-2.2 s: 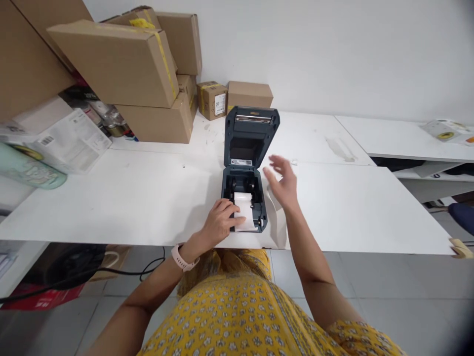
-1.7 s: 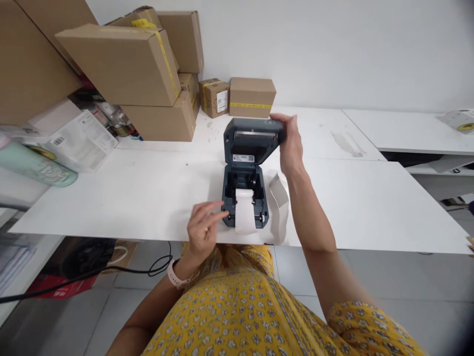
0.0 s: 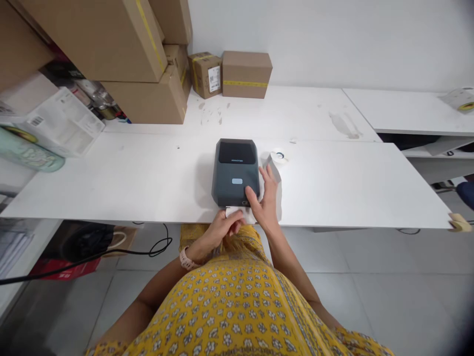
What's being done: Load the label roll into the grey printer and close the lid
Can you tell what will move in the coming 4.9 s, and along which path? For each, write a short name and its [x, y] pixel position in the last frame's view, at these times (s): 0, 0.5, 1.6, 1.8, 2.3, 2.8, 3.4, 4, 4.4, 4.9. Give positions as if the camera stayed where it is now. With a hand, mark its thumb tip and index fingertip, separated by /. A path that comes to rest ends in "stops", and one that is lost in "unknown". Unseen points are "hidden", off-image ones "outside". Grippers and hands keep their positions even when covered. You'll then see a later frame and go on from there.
grey label printer: [236, 173] [233, 170] [236, 160] stops
small white label roll: [235, 175] [235, 175] [235, 175] [235, 173] [299, 162] [298, 179] stops
large white label roll: [278, 159] [278, 159] [278, 159] [278, 159] [278, 159] [278, 159] [278, 159] [252, 161] [233, 162] [231, 165]
left hand: [245, 212]/[244, 227] [199, 183]/[206, 181] [223, 168]/[217, 154] [222, 168]/[217, 154] [217, 170]/[215, 149] [217, 169]/[218, 152] [217, 169]/[218, 150] [219, 167]/[215, 150] stops
right hand: [246, 188]/[254, 169] [237, 192]/[235, 180] [239, 128]/[234, 122] [232, 169]/[228, 169] [298, 172]/[288, 150] [295, 182]/[296, 169] [303, 165]/[302, 150] unknown

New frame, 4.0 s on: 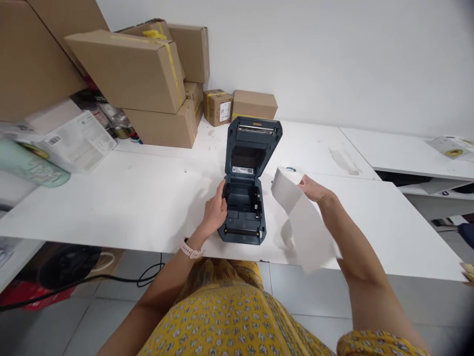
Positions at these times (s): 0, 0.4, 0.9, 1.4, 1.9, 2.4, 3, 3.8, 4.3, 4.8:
grey label printer: [244, 192] [244, 189] [242, 189] [244, 189] [243, 190] [244, 190] [245, 202] stops
large white label roll: [259, 193] [241, 193] [239, 196] [242, 196] [242, 196] [242, 196] hidden hidden hidden hidden
left hand: [226, 197]/[224, 180] [223, 198]/[220, 179] [224, 198]/[222, 179] [224, 198]/[223, 181] [226, 199]/[221, 184] [235, 224]/[220, 202] [233, 239]/[218, 211] [234, 220]/[226, 204] [225, 248]/[223, 243] [246, 254]/[242, 262]

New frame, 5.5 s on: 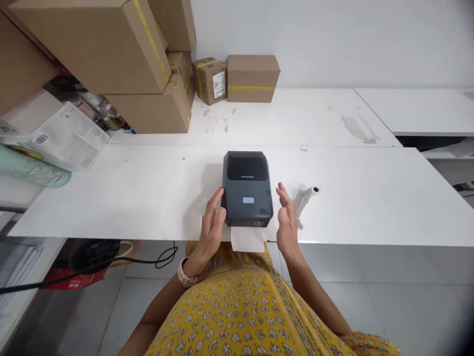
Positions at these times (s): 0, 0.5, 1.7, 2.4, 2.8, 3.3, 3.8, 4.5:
grey label printer: [247, 189] [246, 188] [247, 174] stops
small white label roll: [312, 193] [312, 193] [312, 193] [312, 193] [311, 191] [310, 190] [243, 187] [241, 192]
large white label roll: hidden hidden [243, 178] [298, 169] [284, 175] stops
left hand: [222, 207]/[222, 188] [219, 209]/[217, 190] [226, 188]/[224, 176] [224, 188]/[225, 175] [224, 188]/[225, 175] [224, 187]/[225, 174] [225, 188]/[226, 175] [241, 207]/[242, 197]

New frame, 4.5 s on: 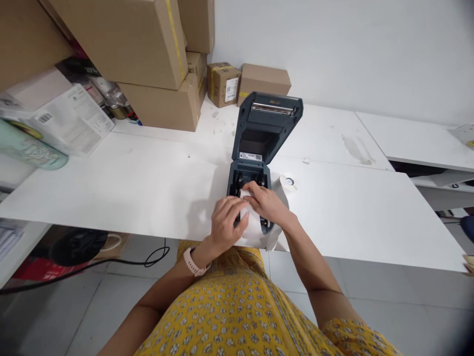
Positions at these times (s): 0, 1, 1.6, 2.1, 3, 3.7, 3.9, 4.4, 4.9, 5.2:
grey label printer: [250, 177] [250, 177] [250, 177] [250, 177] [253, 178] [251, 193] [252, 191] [253, 195] stops
left hand: [246, 210]/[248, 201] [255, 237]/[255, 215] [261, 235]/[260, 211] [263, 236]/[259, 213] [255, 252]/[260, 230] [237, 209]/[226, 189] [246, 208]/[233, 188] [226, 230]/[227, 234] [259, 235]/[257, 252] [240, 238]/[239, 254]
right hand: [246, 196]/[243, 192] [251, 192]/[242, 191] [258, 185]/[247, 180] [259, 185]/[248, 184] [331, 97]/[289, 100] [267, 210]/[278, 191] [265, 212]/[273, 192] [272, 220]/[274, 198] [272, 220]/[264, 206] [257, 217]/[252, 207]

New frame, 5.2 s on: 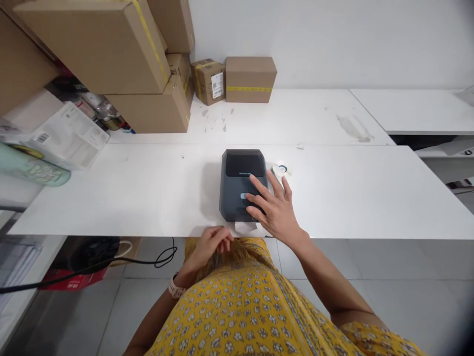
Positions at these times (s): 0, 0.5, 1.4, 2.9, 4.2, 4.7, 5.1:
grey label printer: [243, 185] [247, 179] [246, 173] [244, 171] stops
small white label roll: [243, 186] [243, 186] [243, 186] [307, 177] hidden hidden [301, 184]
large white label roll: [281, 171] [281, 171] [281, 171] [281, 171] hidden [240, 173] [241, 175]
left hand: [236, 227]/[237, 243] [209, 181]/[219, 168] [231, 180]/[224, 165] [223, 181]/[224, 164] stops
right hand: [249, 204]/[244, 196] [283, 188]/[270, 165] [253, 160]/[245, 157] [308, 188]/[295, 167] unknown

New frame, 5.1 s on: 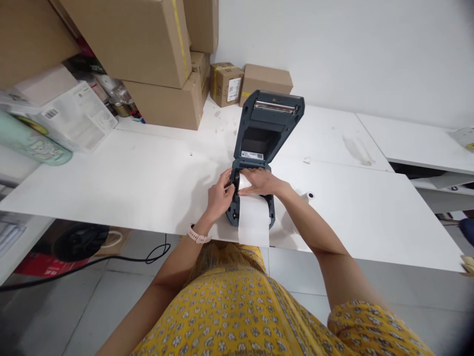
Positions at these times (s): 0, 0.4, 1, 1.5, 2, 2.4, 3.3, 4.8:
grey label printer: [253, 175] [253, 175] [254, 175] [254, 175] [253, 175] [256, 176] [257, 190] [256, 192]
left hand: [232, 186]/[233, 169] [232, 185]/[234, 171] [233, 185]/[233, 174] [242, 204]/[230, 185] [243, 207]/[231, 185] [243, 207]/[231, 184] [239, 220]/[220, 192] [250, 240]/[244, 249]
right hand: [238, 193]/[240, 175] [242, 229]/[239, 202] [237, 235]/[240, 202] [237, 242]/[243, 208] [262, 216]/[254, 201] [323, 83]/[292, 84] [270, 210]/[281, 190] [260, 219]/[260, 201]

